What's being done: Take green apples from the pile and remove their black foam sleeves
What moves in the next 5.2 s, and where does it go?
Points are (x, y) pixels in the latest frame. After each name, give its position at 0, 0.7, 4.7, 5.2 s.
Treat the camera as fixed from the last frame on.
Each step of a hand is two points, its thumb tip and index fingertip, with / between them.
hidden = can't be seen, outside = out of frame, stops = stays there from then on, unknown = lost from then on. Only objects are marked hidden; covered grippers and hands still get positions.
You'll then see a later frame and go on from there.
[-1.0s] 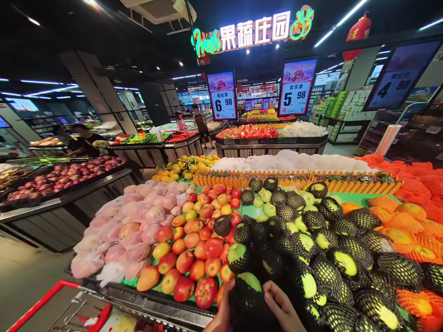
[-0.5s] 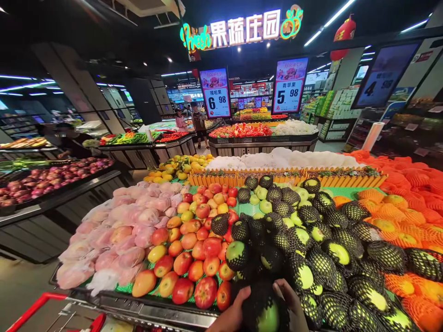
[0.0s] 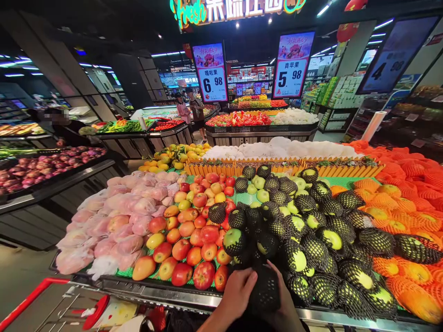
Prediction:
green apple in black foam sleeve: (264, 288) (285, 280) hidden hidden
left hand: (257, 272)/(261, 279) (255, 261)/(257, 255) unknown
right hand: (257, 307)/(267, 266) (273, 291)/(287, 262) (275, 306)/(270, 307) (265, 306)/(260, 308)

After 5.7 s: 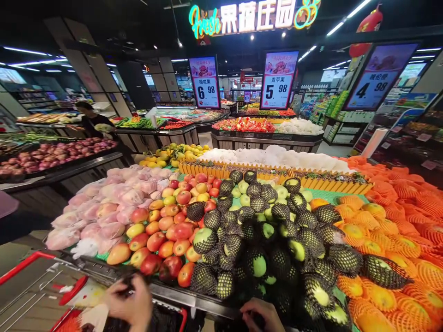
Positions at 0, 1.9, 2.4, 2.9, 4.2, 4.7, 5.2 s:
black foam net sleeve: (127, 287) (270, 290) (261, 303) (253, 316) (270, 290) (247, 298) (253, 285)
green apple: hidden hidden hidden (226, 191) (258, 304) (250, 296) (253, 285)
left hand: (154, 270)/(146, 277) (240, 219)/(242, 221) unknown
right hand: (244, 313)/(238, 312) (270, 279)/(266, 265) unknown

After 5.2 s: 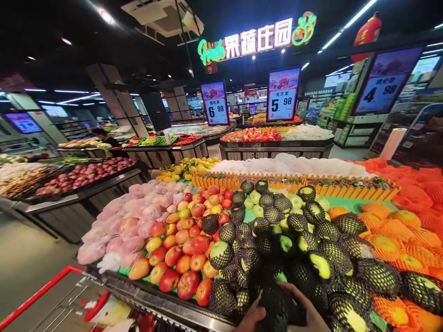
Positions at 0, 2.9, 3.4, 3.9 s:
black foam net sleeve: (276, 305) hidden (294, 308) (291, 323)
green apple: (276, 305) hidden (297, 315) (292, 330)
left hand: (264, 312)/(281, 297) (265, 282)/(266, 291) outside/(283, 276) outside/(295, 302)

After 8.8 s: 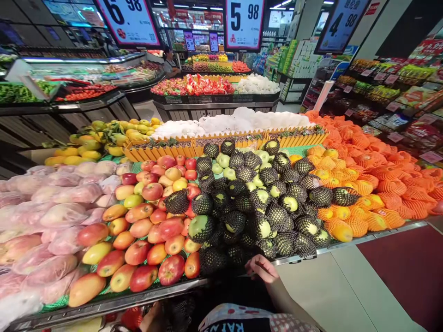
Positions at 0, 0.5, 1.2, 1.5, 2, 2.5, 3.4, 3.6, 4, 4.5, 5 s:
black foam net sleeve: hidden hidden (207, 319) (286, 266) (265, 262) (263, 265) (259, 272) (253, 270) (259, 275) (299, 265) (309, 277)
green apple: hidden hidden hidden hidden hidden (220, 167) (220, 161) (216, 164) (265, 232) (287, 240) (303, 246)
right hand: (251, 263)/(252, 268) (282, 253)/(282, 258) (288, 266)/(287, 270) (301, 279)/(279, 260) (286, 260)/(276, 256) unknown

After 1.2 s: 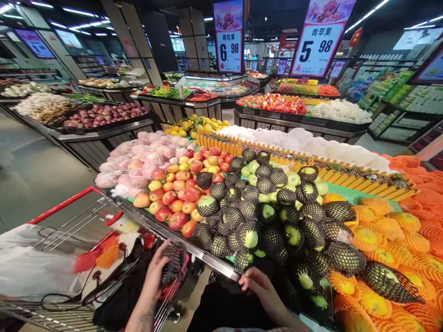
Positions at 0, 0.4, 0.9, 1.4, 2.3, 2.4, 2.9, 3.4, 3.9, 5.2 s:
black foam net sleeve: (172, 263) (242, 276) (229, 259) (226, 261) (221, 264) (219, 260) (216, 260) (254, 284) (260, 307) outside
green apple: hidden hidden hidden (243, 168) (246, 163) (238, 163) (240, 232) (259, 257) (271, 273) outside
left hand: (171, 256)/(174, 241) (247, 279)/(253, 254) (219, 245)/(233, 232) (241, 181)/(244, 179) (248, 170)/(246, 157) (242, 168)/(242, 160) (237, 231)/(247, 231) (255, 254)/(261, 256) (271, 280)/(268, 259) outside/(310, 331)
right hand: (244, 277)/(244, 283) (246, 295)/(241, 267) (246, 270)/(243, 265) unknown

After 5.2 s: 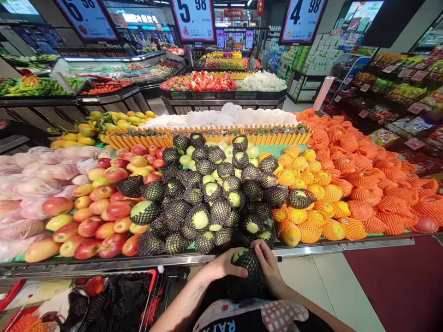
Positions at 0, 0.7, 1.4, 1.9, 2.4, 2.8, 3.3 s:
black foam net sleeve: (247, 271) (245, 254) (232, 256) (248, 245) (252, 247) (241, 250) (203, 248)
green apple: (245, 265) (246, 254) (237, 257) (246, 253) (254, 249) (241, 248) (198, 244)
left hand: (247, 274)/(253, 259) (242, 238)/(235, 249) (225, 244)/(222, 237) (233, 253)/(222, 255) (231, 258)/(239, 244) (233, 269)/(243, 228) (196, 270)/(202, 227)
right hand: (257, 246)/(252, 249) (240, 264)/(246, 242) (239, 268)/(242, 240) unknown

